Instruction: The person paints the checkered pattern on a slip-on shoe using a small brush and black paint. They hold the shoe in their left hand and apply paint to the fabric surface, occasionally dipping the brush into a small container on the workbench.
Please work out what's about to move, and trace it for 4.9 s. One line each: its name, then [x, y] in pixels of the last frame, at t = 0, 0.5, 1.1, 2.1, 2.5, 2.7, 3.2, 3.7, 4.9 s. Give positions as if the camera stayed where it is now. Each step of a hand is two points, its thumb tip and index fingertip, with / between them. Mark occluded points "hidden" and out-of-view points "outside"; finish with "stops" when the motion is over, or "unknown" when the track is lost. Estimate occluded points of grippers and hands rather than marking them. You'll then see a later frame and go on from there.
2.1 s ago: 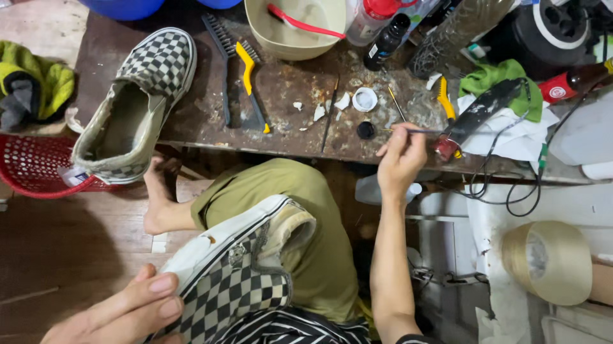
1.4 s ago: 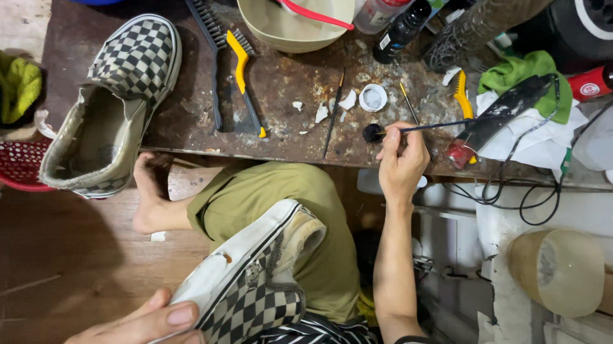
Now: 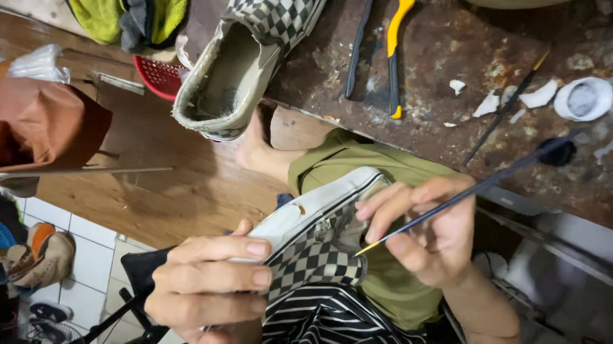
checkered slip-on shoe: [302, 244] [283, 229] [288, 233] stops
thin blue-handled paintbrush: [474, 189] [448, 228] [444, 239] [447, 244] stops
left hand: [215, 332]/[258, 303] [204, 314]/[268, 288] [221, 301]/[267, 295] [226, 294]/[269, 298] [224, 293]/[268, 298] [222, 291]/[268, 299] [228, 294]/[267, 302] [226, 292]/[267, 301] [230, 287]/[267, 303]
right hand: [395, 235]/[421, 201] [388, 249]/[427, 203] [379, 252]/[422, 219] [377, 256]/[417, 223] [376, 258]/[418, 227] [378, 255]/[420, 227] [376, 257]/[415, 224] [375, 257]/[418, 226] [379, 254]/[420, 220]

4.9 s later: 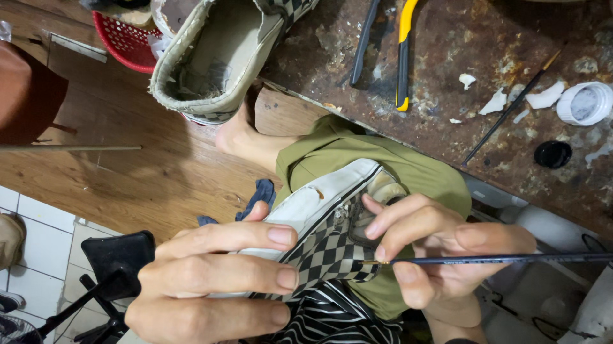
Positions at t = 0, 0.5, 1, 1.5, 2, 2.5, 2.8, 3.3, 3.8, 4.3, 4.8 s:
checkered slip-on shoe: [307, 240] [308, 240] [308, 240] [308, 240] [309, 240] [308, 240] [310, 241] [310, 242] [294, 303] [296, 314] [280, 326]
thin blue-handled paintbrush: [496, 259] [496, 257] [497, 258] [497, 261] [497, 258] [496, 265] [498, 261] [503, 257] [608, 228] [606, 225] outside
left hand: [241, 311]/[279, 322] [243, 307]/[280, 321] [243, 306]/[280, 321] [243, 309]/[280, 322] [243, 309]/[279, 320] [242, 311]/[279, 319] [245, 312]/[282, 320] [234, 326]/[281, 315] outside/[262, 314] outside outside
right hand: [405, 265]/[462, 232] [405, 266]/[462, 234] [406, 264]/[464, 235] [406, 266]/[460, 235] [404, 265]/[463, 234] [404, 271]/[459, 242] [403, 266]/[463, 238] [409, 258]/[474, 232] [520, 210]/[603, 186] [524, 211]/[612, 180] [524, 211]/[611, 182]

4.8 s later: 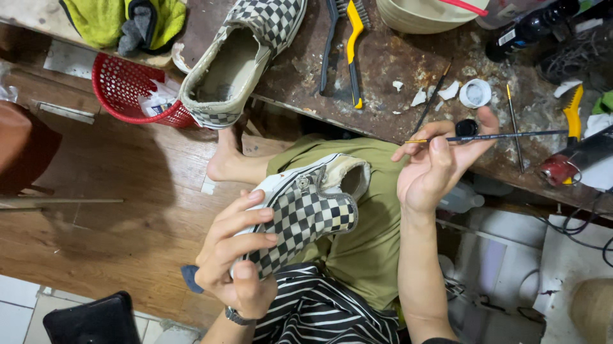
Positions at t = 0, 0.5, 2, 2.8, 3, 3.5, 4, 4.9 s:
checkered slip-on shoe: [297, 210] [303, 209] [247, 214] [312, 229] [298, 207] [280, 191] [292, 206] [292, 195]
thin blue-handled paintbrush: [487, 138] [491, 140] [484, 144] [500, 144] [504, 144] [504, 144] [552, 161] [551, 150]
left hand: [241, 262]/[273, 241] [250, 260]/[281, 237] [202, 213]/[220, 199] [249, 286]/[255, 277] [212, 236]/[225, 221] [182, 194]/[203, 182] [202, 232]/[230, 209] [193, 192]/[223, 197]
right hand: [438, 139]/[478, 113] [445, 141]/[485, 115] [444, 144]/[483, 119] [456, 143]/[490, 120] [459, 142]/[492, 119] [460, 142]/[496, 119] [504, 142]/[551, 134] [510, 131]/[545, 129]

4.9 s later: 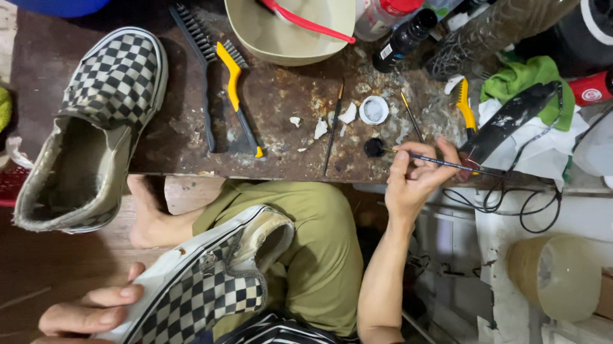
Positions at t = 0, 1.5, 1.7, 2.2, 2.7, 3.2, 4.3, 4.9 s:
checkered slip-on shoe: [203, 282] [172, 297] [172, 293] [172, 288] stops
thin blue-handled paintbrush: [446, 163] [312, 237] [298, 230] [301, 237] [306, 243] [303, 247] stops
left hand: [58, 343]/[108, 326] outside outside outside outside outside stops
right hand: [407, 150]/[437, 142] [271, 267]/[267, 273] [263, 262]/[260, 272] [261, 264]/[262, 279] [259, 268]/[262, 279] [257, 268]/[258, 280] stops

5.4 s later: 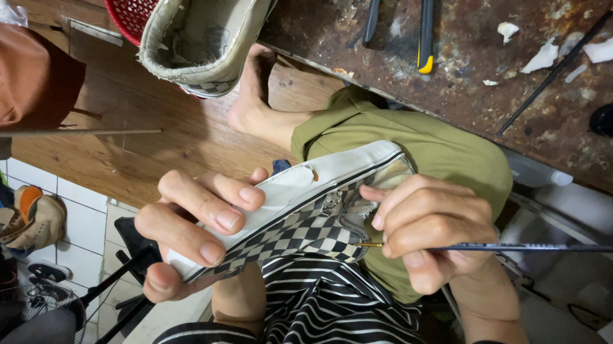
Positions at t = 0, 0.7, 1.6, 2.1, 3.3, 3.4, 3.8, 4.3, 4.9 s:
checkered slip-on shoe: [290, 213] [291, 213] [290, 212] [291, 212] [297, 226] [295, 227] [302, 234] [297, 226] [297, 222]
thin blue-handled paintbrush: [488, 247] [489, 249] [489, 247] [491, 247] outside outside outside [526, 243] [515, 246]
left hand: [158, 266]/[212, 258] [158, 267]/[211, 257] [157, 266]/[211, 257] [157, 267]/[213, 257] [167, 268]/[208, 255] [167, 271]/[207, 255] [165, 287]/[218, 270] [164, 279]/[219, 264] [166, 279]/[219, 265]
right hand: [398, 236]/[386, 250] [399, 238]/[387, 251] [400, 239]/[389, 253] [401, 239]/[394, 254] outside outside outside [431, 253]/[409, 248] [415, 251]/[398, 251]

